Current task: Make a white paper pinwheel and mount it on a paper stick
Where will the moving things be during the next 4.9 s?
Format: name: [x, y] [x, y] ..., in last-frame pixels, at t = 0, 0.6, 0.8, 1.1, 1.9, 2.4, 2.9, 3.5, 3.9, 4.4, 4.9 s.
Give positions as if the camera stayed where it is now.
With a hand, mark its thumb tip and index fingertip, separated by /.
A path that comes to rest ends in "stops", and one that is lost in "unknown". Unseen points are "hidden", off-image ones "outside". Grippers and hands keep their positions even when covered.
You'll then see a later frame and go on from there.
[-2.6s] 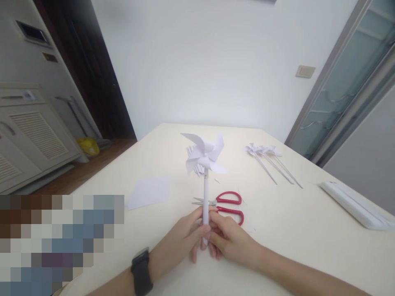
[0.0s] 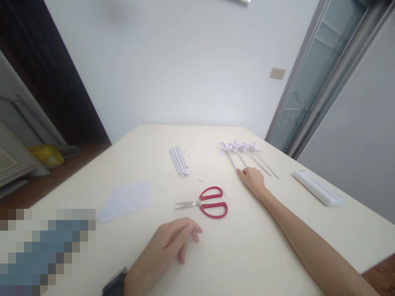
square white paper sheet: [127, 200] [127, 200] [127, 200] [127, 200] [122, 198] [123, 198] [124, 198] [129, 196] [169, 179] [194, 191] [190, 196]
left hand: [194, 223]/[201, 237] [185, 216]/[193, 224] [179, 216]/[188, 216] [161, 210]/[167, 195] [145, 204]/[152, 187] [151, 206]/[153, 188] [146, 204]/[154, 185] [146, 203]/[152, 193] [158, 191]/[160, 183] [173, 204]/[175, 207] [183, 216]/[185, 215]

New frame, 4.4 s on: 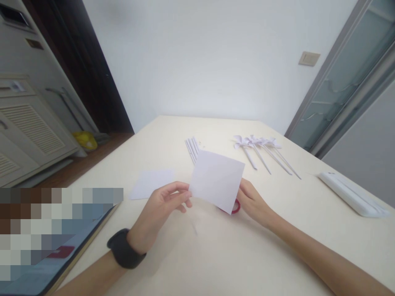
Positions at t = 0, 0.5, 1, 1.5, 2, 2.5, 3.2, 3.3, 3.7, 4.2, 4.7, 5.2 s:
square white paper sheet: [216, 180] [211, 185] [208, 200] [208, 198] [206, 201] [207, 201] [206, 203] [206, 205] [211, 205] [213, 204] stops
left hand: [191, 192]/[193, 194] [201, 204]/[202, 204] [204, 212]/[211, 199] [202, 213]/[209, 208] [203, 215]/[212, 208] [201, 213]/[202, 216] [199, 213]/[206, 205] [201, 217]/[210, 208] [202, 224]/[206, 219] [205, 225]/[203, 226] [204, 224]/[204, 224] [204, 220]/[199, 224]
right hand: [232, 183]/[222, 191] [227, 195]/[216, 180] [228, 202]/[201, 193] [220, 207]/[201, 190] [226, 205]/[199, 195] [224, 206]/[200, 193] [213, 230]/[207, 183] [210, 229]/[207, 184] [210, 220]/[207, 204] [211, 216]/[208, 202] [211, 216]/[208, 200] [214, 206]/[213, 203]

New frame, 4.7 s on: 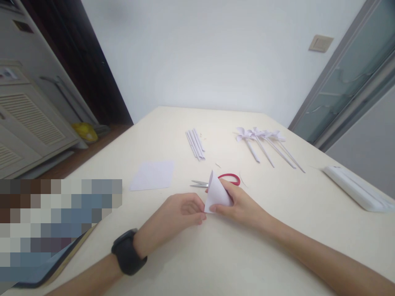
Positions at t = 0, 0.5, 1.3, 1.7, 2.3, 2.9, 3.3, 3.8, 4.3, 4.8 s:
square white paper sheet: [216, 195] [216, 197] [219, 202] [218, 194] [212, 181] [207, 175] [205, 173] [198, 174] [198, 206] [202, 199]
left hand: [206, 217]/[205, 216] [205, 212]/[200, 216] [204, 212]/[199, 217] [202, 204]/[197, 209] [200, 197]/[193, 202] [197, 193]/[192, 196] [196, 191]/[191, 194] [192, 185]/[192, 184] [191, 179]/[201, 184] [196, 188]/[195, 183]
right hand: [213, 208]/[209, 192] [216, 198]/[215, 196] [222, 187]/[228, 200] [223, 185]/[229, 198] [227, 180]/[227, 194] [228, 178]/[229, 189] [229, 177]/[237, 194] [234, 178]/[224, 181] [238, 184]/[220, 184] [228, 179]/[218, 174]

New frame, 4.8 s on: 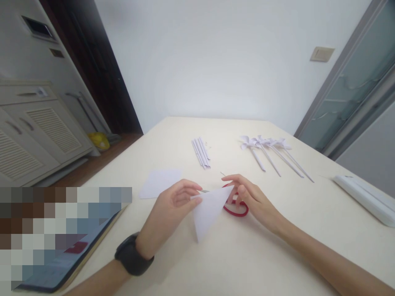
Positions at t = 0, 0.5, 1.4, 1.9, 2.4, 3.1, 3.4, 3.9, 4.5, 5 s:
square white paper sheet: [209, 208] [215, 207] [225, 210] [226, 210] [220, 199] [209, 185] [224, 207] [234, 227] [233, 232] [228, 219]
left hand: [203, 197]/[202, 192] [205, 202]/[206, 200] [211, 216]/[208, 229] [212, 218]/[206, 231] [206, 205]/[202, 218] [202, 196]/[199, 207] [210, 212]/[204, 225] [214, 226]/[208, 239] [214, 234]/[210, 246] [213, 222]/[206, 234]
right hand: [234, 189]/[224, 183] [225, 201]/[227, 213] [229, 195]/[233, 208] [224, 207]/[225, 219] [226, 203]/[236, 208] [229, 197]/[230, 215] [226, 200]/[228, 206] [228, 198]/[237, 217] [235, 185]/[227, 196] [226, 201]/[226, 216]

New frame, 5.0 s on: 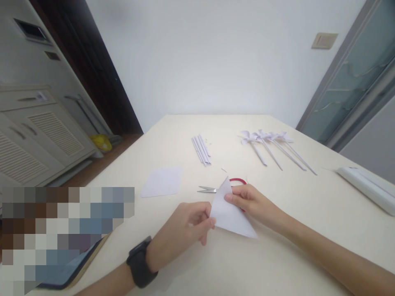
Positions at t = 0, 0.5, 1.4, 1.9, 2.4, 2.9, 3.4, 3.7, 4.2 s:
square white paper sheet: [228, 214] [222, 218] [205, 216] [213, 210] [217, 209] [216, 219] [216, 216] [214, 207] [213, 208]
left hand: [214, 218]/[207, 230] [216, 217]/[212, 238] [204, 200]/[195, 220] [206, 203]/[207, 215] [209, 202]/[215, 203] [212, 215]/[215, 220] [210, 214]/[215, 216] [203, 204]/[204, 206] [206, 206]/[211, 209]
right hand: [227, 196]/[227, 211] [222, 203]/[228, 219] [227, 202]/[237, 217] [234, 183]/[236, 195] [235, 185]/[237, 194] [227, 212]/[223, 212] [230, 206]/[227, 206] [244, 181]/[243, 183] [230, 198]/[229, 199]

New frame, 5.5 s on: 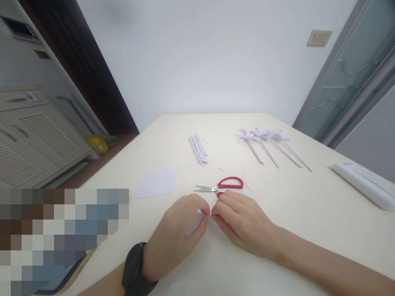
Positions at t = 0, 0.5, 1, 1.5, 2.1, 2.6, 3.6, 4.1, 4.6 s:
square white paper sheet: [210, 215] [207, 205] [208, 202] [211, 213] [213, 215] [227, 218] [210, 214] [212, 213] [207, 206]
left hand: [200, 215]/[209, 214] [194, 205]/[200, 204] [199, 203]/[204, 198] [202, 212]/[208, 217] [201, 214]/[207, 217] [201, 213]/[205, 217] [204, 214]/[210, 217] [203, 215]/[210, 216] [197, 206]/[199, 213]
right hand: [220, 215]/[219, 221] [232, 191]/[230, 194] [228, 196]/[226, 200] [221, 211]/[221, 214] [226, 205]/[225, 209] [254, 162]/[253, 165] [226, 214]/[216, 220] [225, 214]/[219, 218] [240, 193]/[238, 200]

